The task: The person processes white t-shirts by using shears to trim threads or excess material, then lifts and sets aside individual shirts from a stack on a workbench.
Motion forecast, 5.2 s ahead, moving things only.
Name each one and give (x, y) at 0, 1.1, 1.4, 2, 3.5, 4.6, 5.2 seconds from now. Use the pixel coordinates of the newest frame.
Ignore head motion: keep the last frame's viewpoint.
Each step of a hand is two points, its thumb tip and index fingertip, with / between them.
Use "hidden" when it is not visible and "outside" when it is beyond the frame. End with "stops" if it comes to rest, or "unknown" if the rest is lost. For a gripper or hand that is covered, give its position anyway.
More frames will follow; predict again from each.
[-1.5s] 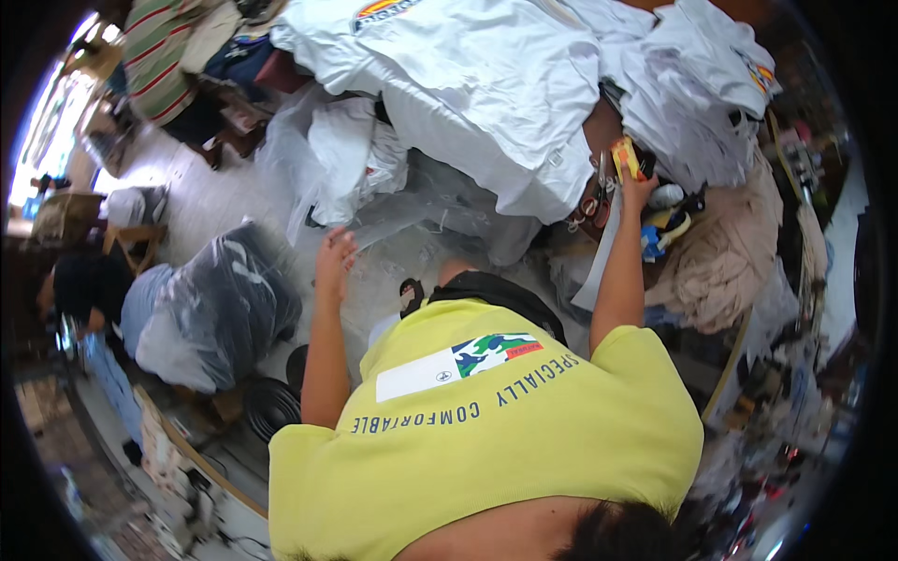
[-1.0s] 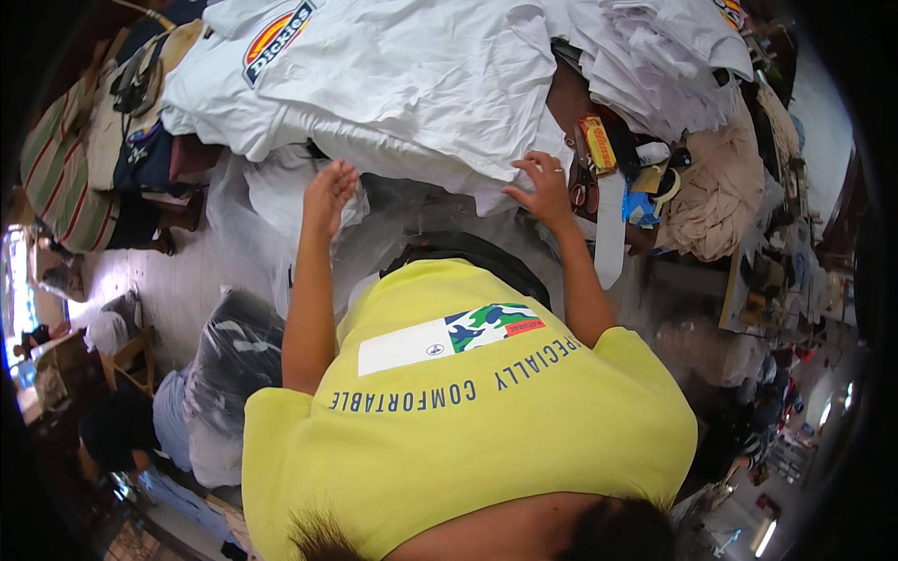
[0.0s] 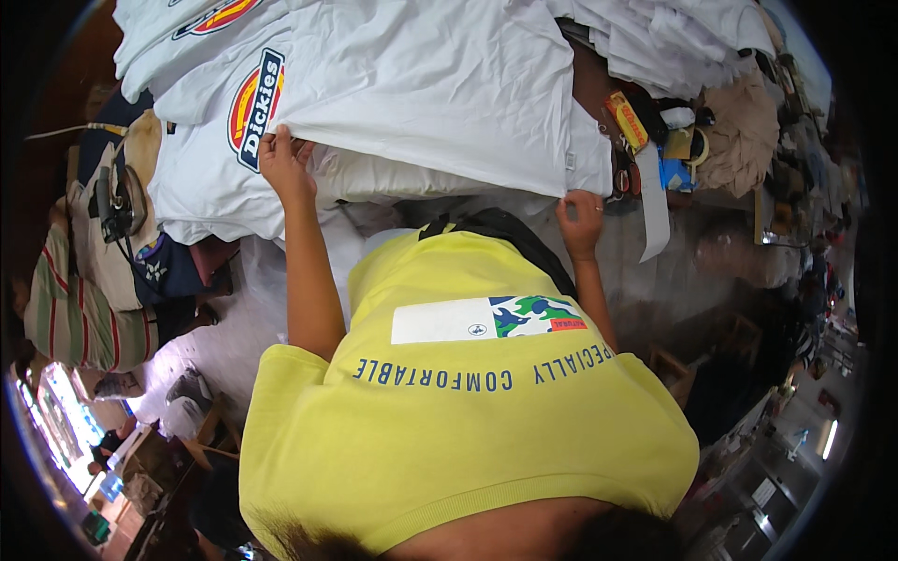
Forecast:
white Dickies tank top: (428, 91) (470, 96) (451, 74) (456, 86) (449, 92) (443, 76) (448, 73)
left hand: (283, 128)/(286, 130) (356, 137)/(345, 99) (297, 134)/(293, 124) (448, 173)/(449, 137) (393, 176)/(358, 159) (453, 135)/(452, 123) (449, 152)/(443, 134)
right hand: (563, 201)/(567, 199) (646, 140)/(641, 129) (620, 113)/(623, 109) (522, 162)/(513, 137) (579, 145)/(581, 130) (558, 131)/(554, 112) (561, 130)/(564, 117)

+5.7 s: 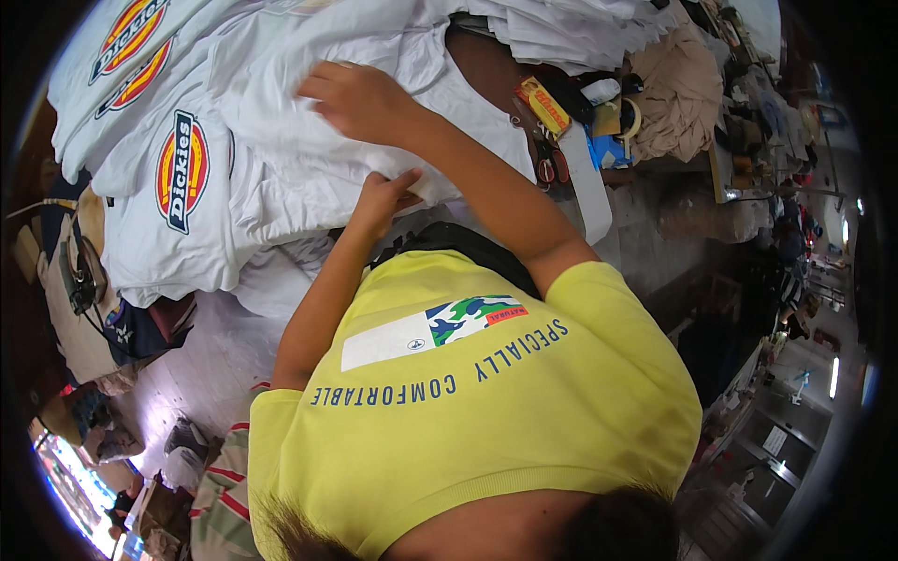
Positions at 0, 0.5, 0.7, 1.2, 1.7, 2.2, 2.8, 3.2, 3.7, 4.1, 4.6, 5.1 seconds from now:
white Dickies tank top: (337, 91) (327, 108) (326, 109) (332, 105) (332, 103) (331, 100) (326, 97) (324, 93) (320, 92) stops
black-handled shears: (544, 154) (544, 153) (537, 147) (434, 180) (423, 178) (417, 173) (411, 170) (410, 169) (393, 161) stops
left hand: (416, 172)/(417, 175) (358, 171)/(361, 169) (368, 172)/(362, 163) (383, 173)/(373, 158) (382, 173)/(375, 160) (376, 171)/(367, 154) (366, 166)/(358, 149) (361, 161)/(353, 146) (358, 162)/(349, 146) (346, 159)/(336, 142) stops
right hand: (331, 100)/(313, 86) (545, 176)/(556, 151) (542, 179)/(546, 146) (448, 218)/(451, 170) (441, 214)/(437, 169) (432, 215)/(435, 166) (426, 212)/(430, 164) (420, 208)/(426, 164) (408, 203)/(414, 157) (403, 201)/(408, 152) stops

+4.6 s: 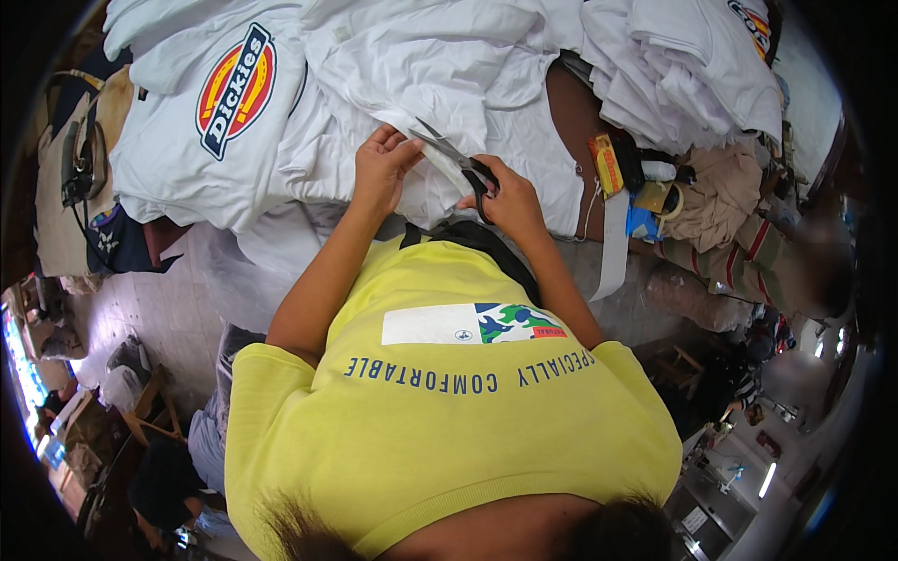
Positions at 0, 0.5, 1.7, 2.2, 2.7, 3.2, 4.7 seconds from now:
white Dickies tank top: (421, 63) (420, 64) (423, 63) (439, 81) (485, 90) (493, 127) (367, 149)
black-handled shears: (462, 160) (461, 164) (609, 182) (606, 219) stops
left hand: (417, 141)/(410, 122) (421, 144)/(412, 124) (453, 111)/(446, 101) (446, 152)/(444, 122) (497, 162)/(505, 136) (449, 285)/(480, 255) (516, 145)/(519, 122)
right hand: (461, 203)/(477, 163) (460, 202)/(475, 167) (594, 198)/(606, 173) (563, 185)/(575, 170) (670, 194)/(668, 181) (452, 136)/(440, 118) (485, 81)/(478, 64)

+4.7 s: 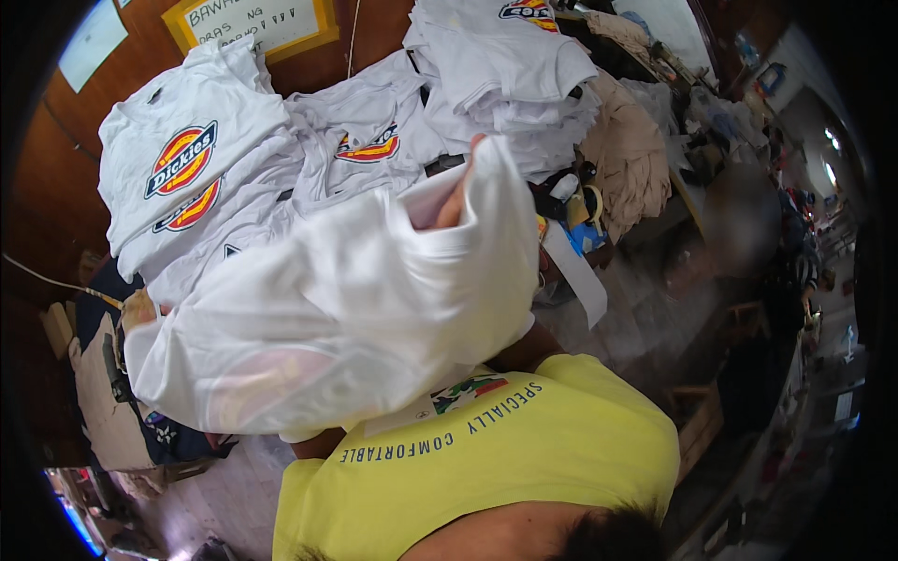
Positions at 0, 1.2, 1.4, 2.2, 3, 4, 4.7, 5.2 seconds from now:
white Dickies tank top: (344, 309) (380, 227) (361, 224) (354, 254) (402, 173) (85, 259) (380, 269) (371, 283)
left hand: (424, 251)/(421, 233) (160, 135)/(153, 106) (238, 177)/(216, 157) (300, 326)/(291, 321) (293, 292)/(288, 272) (70, 309)/(67, 278) (269, 370)/(261, 354) (266, 374)/(256, 362)
right hand: (387, 221)/(379, 211) (460, 76)/(449, 79) (444, 96)/(441, 94) (425, 269)/(423, 251) outside (660, 19)/outside (523, 259)/(520, 256) (519, 263)/(523, 257)

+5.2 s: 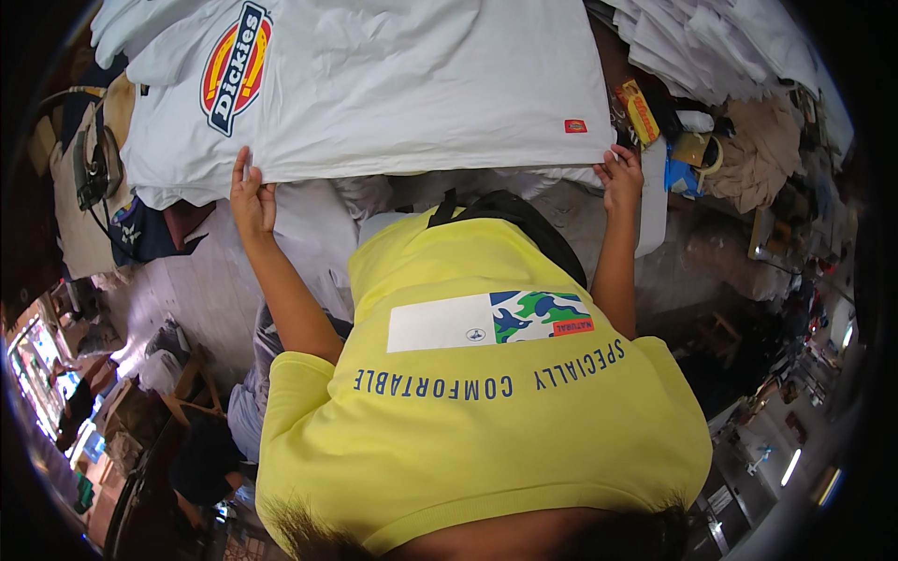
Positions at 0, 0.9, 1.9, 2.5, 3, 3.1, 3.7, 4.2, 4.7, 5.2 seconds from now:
white Dickies tank top: (428, 84) (427, 82) (444, 65) (452, 78) (452, 75) (449, 75) (459, 105) (456, 102) (456, 108) (442, 216)
left hand: (255, 167)/(247, 149) (265, 182)/(237, 147) (276, 71)/(252, 53) (293, 188)/(280, 172) (310, 121)/(305, 117) (306, 125)/(304, 123) (340, 117)/(327, 102) (337, 89)/(344, 86) (380, 59)/(415, 81) (278, 239)/(330, 182)
right hand: (607, 152)/(613, 148) (610, 158)/(621, 148) (598, 92)/(607, 74) (584, 193)/(582, 192) (564, 83)/(568, 77) (562, 90)/(568, 80) (601, 76)/(600, 70) (527, 45)/(527, 46) (494, 31)/(479, 39) (655, 266)/(565, 223)

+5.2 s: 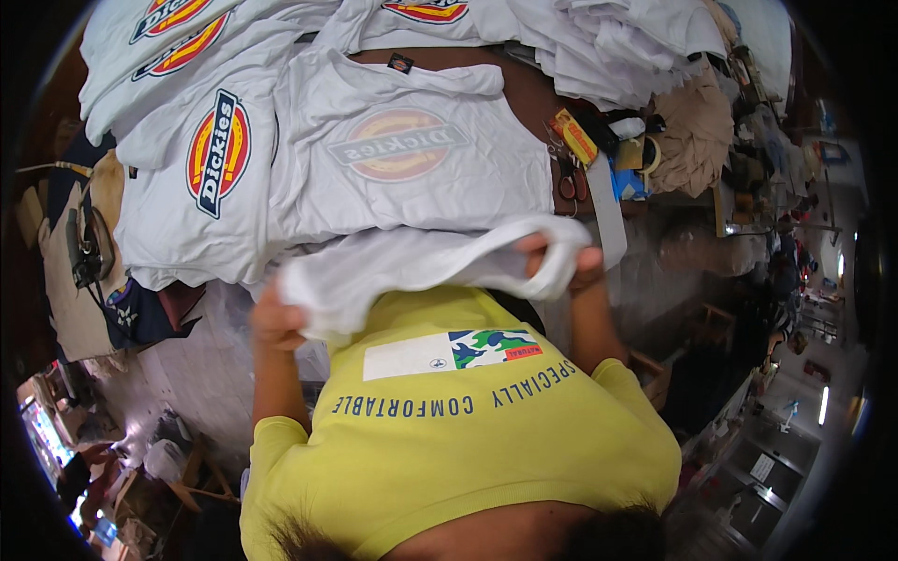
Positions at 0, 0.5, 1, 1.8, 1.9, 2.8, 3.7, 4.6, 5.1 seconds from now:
white Dickies tank top: (414, 266) (443, 341) (415, 174) (415, 166) (414, 166) (411, 176) (404, 188) (436, 169) (419, 174)
left hand: (277, 305)/(313, 253) (189, 323)/(205, 270) (271, 75)/(305, 71) (300, 262)/(289, 246) (304, 260)/(291, 245) (298, 270)/(296, 251) (270, 263)/(264, 266) (454, 47)/(451, 44) (442, 70)/(443, 62)
right hand: (605, 261)/(520, 248) (693, 283)/(676, 255) (515, 63)/(496, 66) (548, 228)/(548, 216) (543, 228)/(546, 215) (526, 235)/(527, 226) (545, 235)/(547, 230) (542, 209)/(546, 204) (643, 181)/(638, 186)

